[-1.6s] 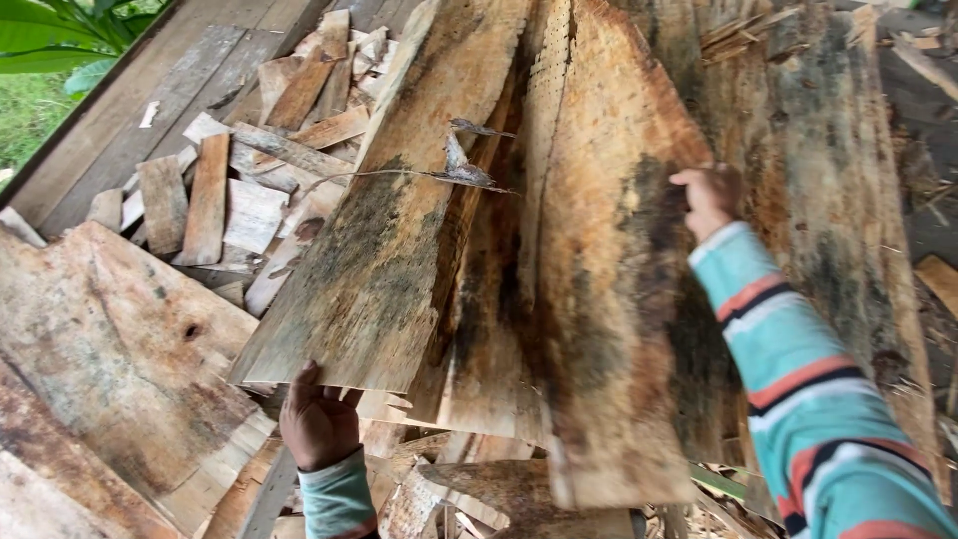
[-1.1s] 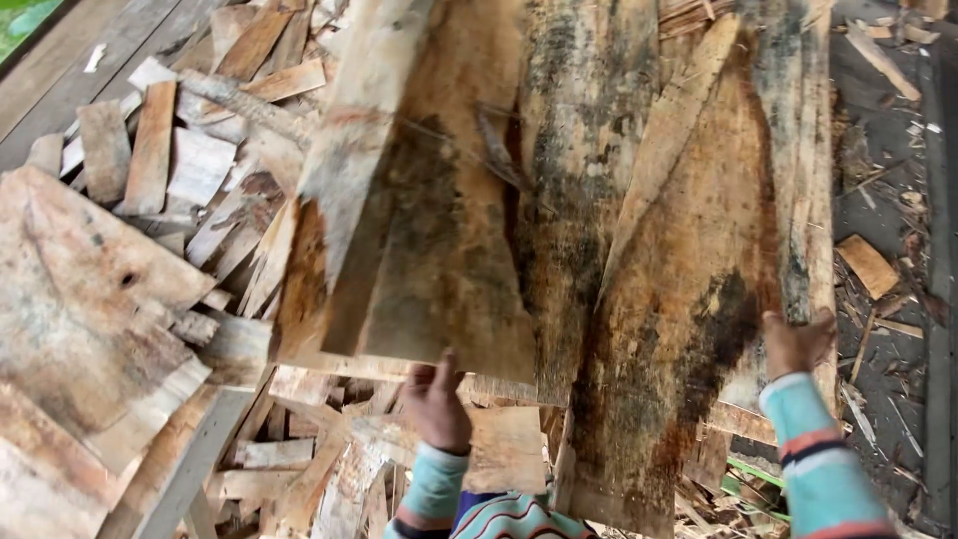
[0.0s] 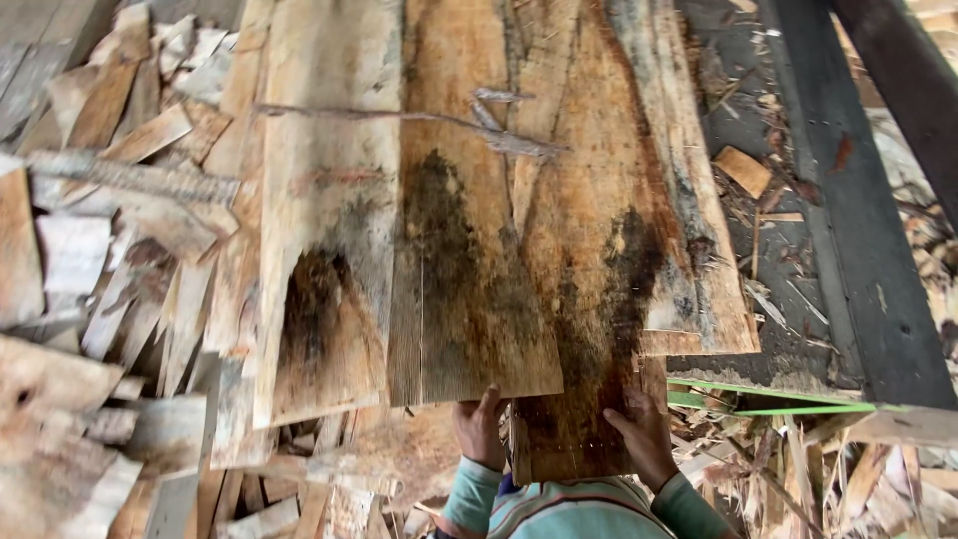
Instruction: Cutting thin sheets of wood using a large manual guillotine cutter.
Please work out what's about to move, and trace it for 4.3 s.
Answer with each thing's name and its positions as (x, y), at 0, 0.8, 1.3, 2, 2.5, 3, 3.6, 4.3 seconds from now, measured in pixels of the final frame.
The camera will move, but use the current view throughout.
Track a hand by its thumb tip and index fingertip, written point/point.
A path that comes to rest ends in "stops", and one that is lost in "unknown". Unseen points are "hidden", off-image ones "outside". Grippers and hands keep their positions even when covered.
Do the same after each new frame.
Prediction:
narrow orange-brown wood sheet with dark stains: (591, 247) (672, 268) (769, 298) (785, 233) (712, 259) (754, 301) (839, 290) (819, 262)
wide pale and tan wood sheet with black patches: (401, 187) (351, 163) stops
green guillotine blade arm with black handle: (906, 97) (906, 97) (906, 97) (906, 97) (906, 97) (906, 97) outside outside
left hand: (493, 389)/(490, 387) (644, 434)/(621, 407) (792, 500)/(794, 469) (842, 503)/(825, 434) (659, 442)/(653, 431) (712, 477)/(705, 455) (822, 463)/(803, 466) (800, 390)/(795, 383)
right hand: (608, 408)/(629, 387) (731, 435)/(744, 409) (749, 305)/(735, 281) (779, 136)/(778, 117) (815, 200)/(814, 186) (855, 406)/(871, 382) outside outside

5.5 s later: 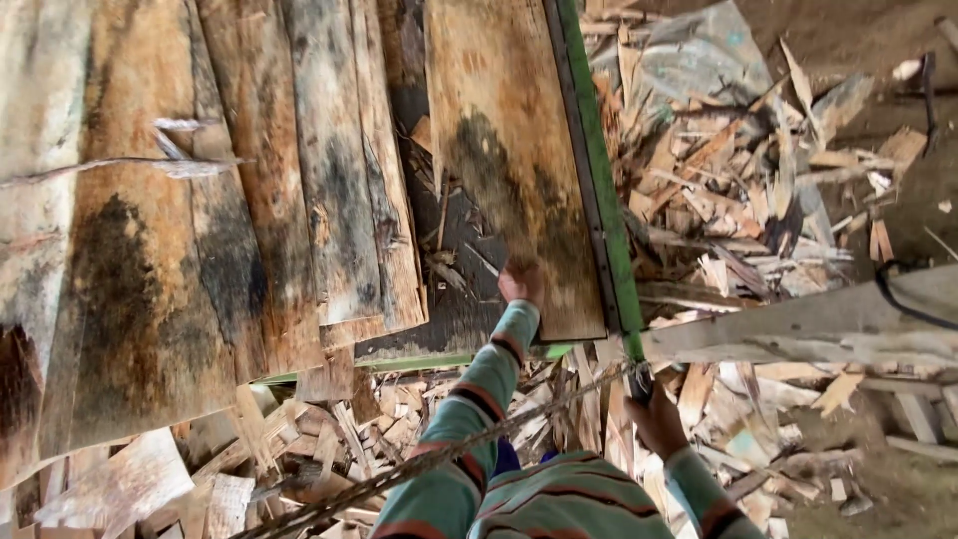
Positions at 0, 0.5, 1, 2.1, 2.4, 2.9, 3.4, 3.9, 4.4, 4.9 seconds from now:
narrow orange-brown wood sheet with dark stains: (506, 142) (492, 185) (484, 176) (518, 211) (514, 207) (519, 196) (513, 209) (512, 199) (512, 205) (478, 229)
green guillotine blade arm with black handle: (596, 172) (623, 165) (615, 156) (632, 174) (622, 172) (622, 175) (632, 193) (616, 184) (610, 155) (620, 167)
left hand: (534, 259)/(535, 258) (484, 315)/(476, 310) (558, 342)/(539, 304) (474, 361)/(476, 347) (490, 345)/(487, 328) (512, 335)/(493, 310) (507, 333)/(498, 318) (498, 322)/(496, 319) (490, 323)/(489, 306) (451, 356)/(460, 342)
right hand: (630, 395)/(642, 377) (671, 394)/(678, 385) (672, 391)/(686, 392) (677, 396)/(685, 380) (671, 383)/(680, 370) (675, 386)/(688, 366) (684, 383)/(696, 367) (653, 391)/(672, 394) (660, 386)/(671, 393) (673, 376)/(687, 383)

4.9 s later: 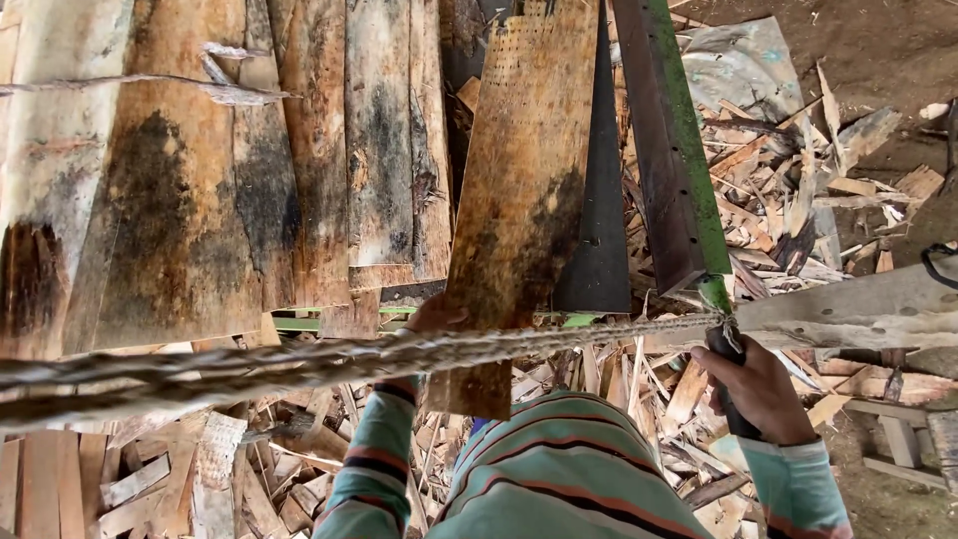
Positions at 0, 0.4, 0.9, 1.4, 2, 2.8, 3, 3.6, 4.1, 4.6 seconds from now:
narrow orange-brown wood sheet with dark stains: (516, 195) (458, 240) (452, 242) (419, 293) (451, 207) (468, 201) (446, 201) (429, 203) (484, 189) (486, 207)
green guillotine blade arm with black handle: (671, 150) (663, 136) (663, 129) (677, 139) (670, 150) (703, 137) (638, 155) (672, 140) (668, 149) (672, 161)
left hand: (473, 313)/(482, 303) (445, 367)/(467, 370) (454, 356)/(464, 347) (353, 386)/(348, 390) (350, 218)/(345, 215) (364, 211)/(336, 213) (372, 219)/(360, 219) (367, 237)/(369, 232) (474, 303)/(488, 299) (426, 317)/(447, 313)
right hand: (697, 351)/(708, 361) (695, 350)/(703, 362) (698, 359)/(704, 374) (695, 356)/(709, 361) (681, 359)/(700, 352) (746, 351)/(770, 352) (651, 368)/(664, 356) (691, 356)/(715, 374) (693, 345)/(709, 359) (689, 337)/(707, 341)

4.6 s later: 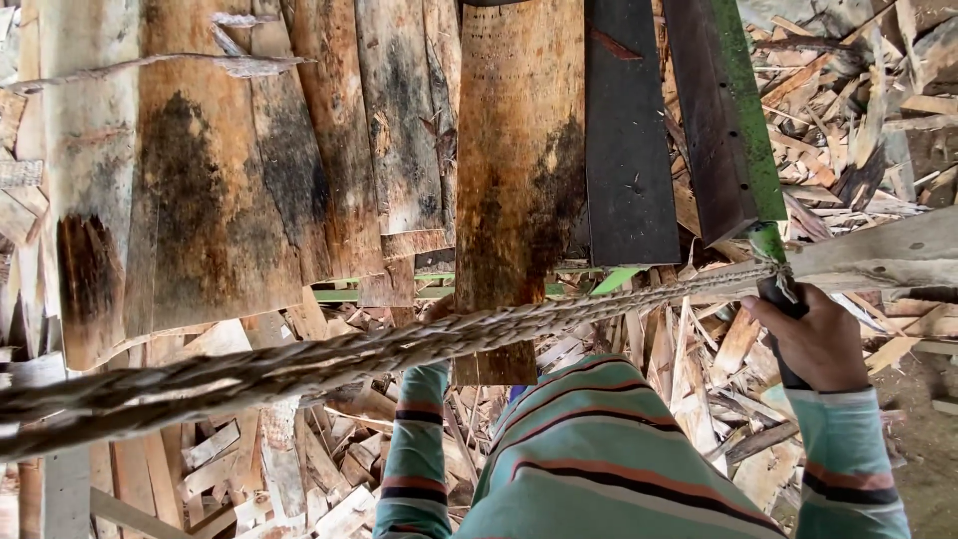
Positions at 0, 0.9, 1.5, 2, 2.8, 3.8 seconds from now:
narrow orange-brown wood sheet with dark stains: (518, 180) (571, 154) (554, 166) (415, 32) (393, 185) (389, 174)
left hand: (464, 298)/(485, 293) (567, 310)/(571, 294) (539, 210)/(536, 209) (373, 115)/(377, 98) (455, 243)/(447, 241) (490, 223)/(492, 222)
right hand: (751, 304)/(770, 306) (580, 378)/(597, 316) (591, 389)/(589, 340) (595, 369)/(596, 326) (640, 350)/(634, 338) (645, 359)/(637, 351)

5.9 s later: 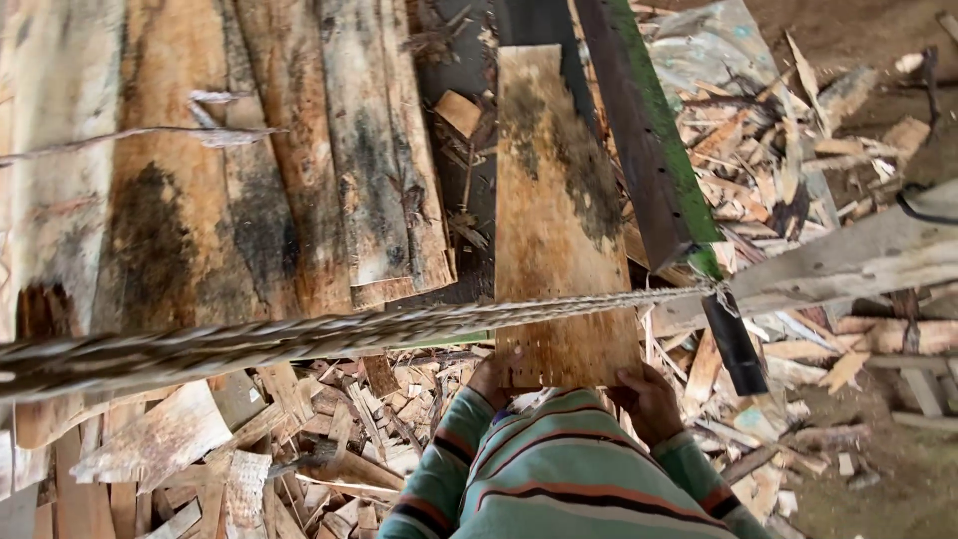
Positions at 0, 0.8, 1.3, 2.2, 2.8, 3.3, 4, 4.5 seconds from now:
narrow orange-brown wood sheet with dark stains: (557, 225) (545, 216) (473, 232) (444, 228) (415, 189) (511, 201) (536, 189) (554, 163)
left hand: (513, 349)/(523, 345) (533, 359)/(538, 350) (403, 359)/(404, 353) (408, 337)/(407, 334) (452, 317)/(457, 314) (539, 375)/(525, 331) (506, 325)/(508, 321) (519, 265)/(512, 241)
right hand: (626, 373)/(621, 366) (608, 368)/(600, 357) (632, 351)/(618, 345) (640, 330)/(628, 323) (635, 339)/(618, 332) (605, 335)/(594, 330) (700, 319)/(673, 311) (686, 323)/(693, 302)

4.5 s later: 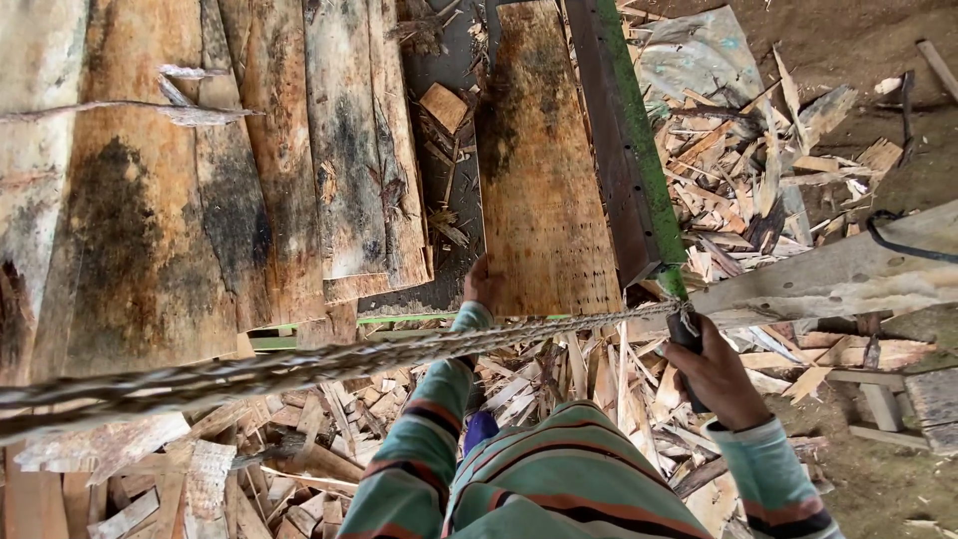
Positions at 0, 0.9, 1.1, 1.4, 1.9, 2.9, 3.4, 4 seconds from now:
narrow orange-brown wood sheet with dark stains: (542, 172) (534, 156) (531, 154) (534, 153) (525, 200) (451, 289) stops
green guillotine blade arm with black handle: (626, 142) (605, 153) (615, 147) (628, 134) (627, 142) (600, 145) stops
left hand: (502, 274)/(496, 249) (500, 254)/(499, 234) (498, 253)/(498, 233) (496, 254)/(497, 229) (476, 324)/(474, 299) (403, 405)/(401, 367) (387, 401)/(394, 365) (378, 384)/(379, 352)
right hand: (664, 347)/(672, 325) (622, 359)/(640, 339) (635, 353)/(650, 343) (658, 336)/(675, 337) (654, 336)/(674, 326) (501, 405)/(502, 380) (472, 409)/(488, 382) (464, 403)/(493, 374)

